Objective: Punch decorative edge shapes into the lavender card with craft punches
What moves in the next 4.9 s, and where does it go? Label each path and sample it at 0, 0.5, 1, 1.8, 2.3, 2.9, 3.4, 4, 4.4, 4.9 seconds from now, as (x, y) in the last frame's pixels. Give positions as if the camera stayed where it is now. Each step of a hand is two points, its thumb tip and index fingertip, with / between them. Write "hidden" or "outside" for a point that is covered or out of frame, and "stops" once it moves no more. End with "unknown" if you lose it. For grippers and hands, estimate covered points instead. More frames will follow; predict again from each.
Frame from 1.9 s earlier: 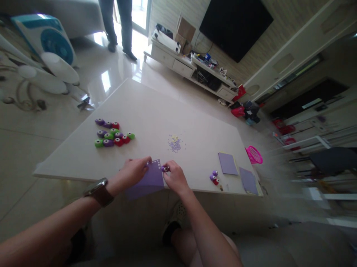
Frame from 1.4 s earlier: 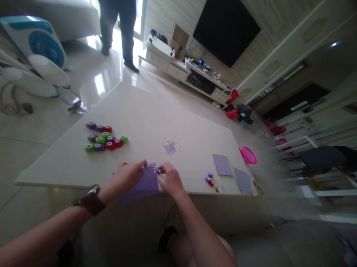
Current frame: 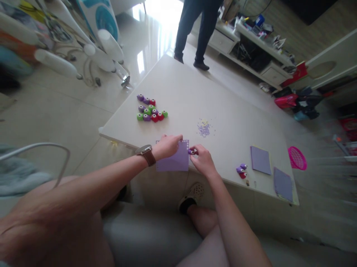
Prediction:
left hand: (176, 145)/(181, 143) (177, 145)/(182, 143) (177, 146)/(182, 145) (178, 150)/(181, 152) (178, 151)/(181, 151) (178, 151)/(181, 151) (179, 151)/(181, 151) (190, 155)/(182, 148) (190, 154)/(182, 149) (182, 150)/(181, 150)
right hand: (192, 155)/(189, 153) (192, 155)/(189, 153) (191, 157)/(187, 155) (191, 159)/(189, 158) (190, 157)/(187, 157) (192, 158)/(189, 157) (189, 159)/(190, 156) (188, 156)/(193, 158) (186, 156)/(193, 159) (193, 155)/(198, 155)

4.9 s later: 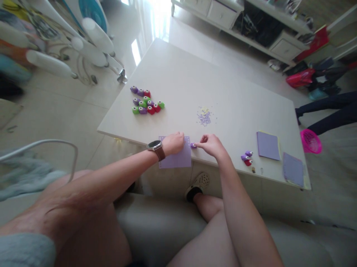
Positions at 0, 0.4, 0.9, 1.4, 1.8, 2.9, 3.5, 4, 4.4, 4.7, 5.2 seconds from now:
lavender card with punched edges: (176, 153) (175, 148) (174, 143) (174, 143) (174, 143) (174, 143) (174, 143) (174, 143) (174, 143) (175, 142) (179, 142)
purple craft punch: (194, 145) (195, 143) (201, 143) (199, 143) (198, 143) (197, 142) (197, 143) (197, 143) (197, 143) (198, 143) (197, 137)
left hand: (182, 141)/(181, 141) (181, 140)/(182, 137) (185, 146)/(186, 142) (185, 146)/(185, 142) (184, 147)/(185, 143) (184, 148)/(185, 143) (185, 149)/(185, 143) (185, 149)/(186, 143) (185, 149)/(186, 143) (185, 149)/(186, 142) (190, 141)/(195, 138)
right hand: (194, 145)/(199, 145) (197, 145)/(194, 144) (202, 146)/(195, 143) (200, 144)/(196, 137) (196, 145)/(194, 142) (196, 146)/(195, 144) (195, 146)/(194, 143) (195, 146)/(194, 143) (197, 146)/(194, 143) (201, 145)/(196, 144) (195, 140)/(194, 135)

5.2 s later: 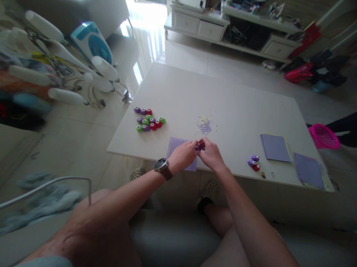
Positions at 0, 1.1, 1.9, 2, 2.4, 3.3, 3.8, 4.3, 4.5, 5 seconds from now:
purple craft punch: (199, 147) (163, 133) (160, 122) stops
purple craft punch: (255, 158) (255, 158) (255, 158) (255, 158) (255, 158) hidden hidden (232, 147) (214, 153) (208, 156)
left hand: (193, 151)/(197, 148) (160, 132)/(162, 133) (167, 136)/(168, 131) (171, 138)/(171, 133) (182, 150)/(185, 147) (182, 152)/(185, 150) (182, 152)/(184, 151) (182, 152)/(184, 150) (182, 152)/(184, 150) (179, 148)/(183, 146)
right hand: (198, 150)/(197, 146) (194, 153)/(191, 150) (195, 154)/(192, 152) (197, 153)/(194, 151) (228, 149)/(232, 147) (234, 152)/(238, 149) (232, 150)/(237, 148) (226, 149)/(228, 146) (216, 152)/(214, 148) (208, 159)/(205, 156)

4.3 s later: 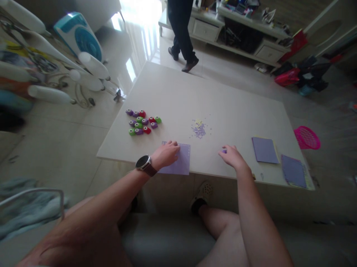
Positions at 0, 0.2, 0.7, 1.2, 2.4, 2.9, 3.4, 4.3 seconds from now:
purple craft punch: (225, 151) (208, 157) (202, 160) (200, 160) (195, 158) stops
right hand: (219, 152)/(222, 149) (210, 155)/(207, 152) (202, 163)/(199, 159) (201, 162)/(197, 160) (196, 160)/(195, 160) stops

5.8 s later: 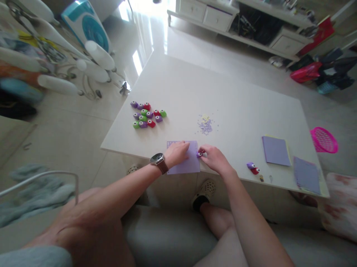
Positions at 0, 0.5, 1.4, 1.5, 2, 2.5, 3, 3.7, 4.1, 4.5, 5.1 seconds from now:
lavender card with punched edges: (184, 158) (183, 158) (186, 159) (187, 159) (189, 161) (190, 163) (188, 161) (186, 159) (186, 154) stops
purple craft punch: (200, 154) (199, 154) (198, 154) (199, 154) (198, 155) (199, 156) (208, 152) (204, 155) (206, 151) (208, 156) (208, 156)
left hand: (187, 156)/(187, 152) (187, 157)/(187, 152) (196, 152)/(189, 152) (197, 152)/(189, 151) (199, 152)/(188, 149) (198, 154)/(188, 150) (191, 160)/(188, 152) stops
right hand: (202, 156)/(198, 155) (201, 155)/(197, 155) (197, 155)/(200, 155) (197, 155)/(201, 155) (195, 155)/(202, 157) (198, 155)/(204, 155) (208, 154)/(204, 153) (204, 160)/(196, 157) (206, 154)/(200, 149) (205, 151)/(200, 147) (201, 140)/(200, 136)

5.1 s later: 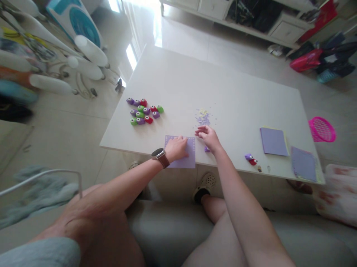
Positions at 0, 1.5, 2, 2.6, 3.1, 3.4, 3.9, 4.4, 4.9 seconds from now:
lavender card with punched edges: (180, 152) (180, 152) (180, 152) (180, 152) (184, 139) (181, 140) (179, 142) (181, 143) (183, 146)
purple craft punch: (207, 149) (168, 128) (163, 124) (158, 119) stops
purple craft punch: (249, 157) (249, 157) (249, 157) (249, 157) (236, 153) (229, 150) (215, 145) (208, 147) (206, 146)
left hand: (188, 155)/(186, 147) (166, 130)/(170, 129) (165, 128)/(163, 127) (183, 149)/(191, 141) (178, 146)/(185, 136) (178, 143)/(183, 133) (175, 142)/(178, 130) (175, 141)/(180, 133) (178, 135)/(183, 135)
right hand: (199, 135)/(198, 130) (195, 141)/(195, 137) (200, 144)/(198, 143) (211, 144)/(212, 141) (229, 149)/(235, 147) (226, 148)/(229, 146) (217, 148)/(213, 146) (209, 149)/(206, 148) (206, 148)/(202, 146)

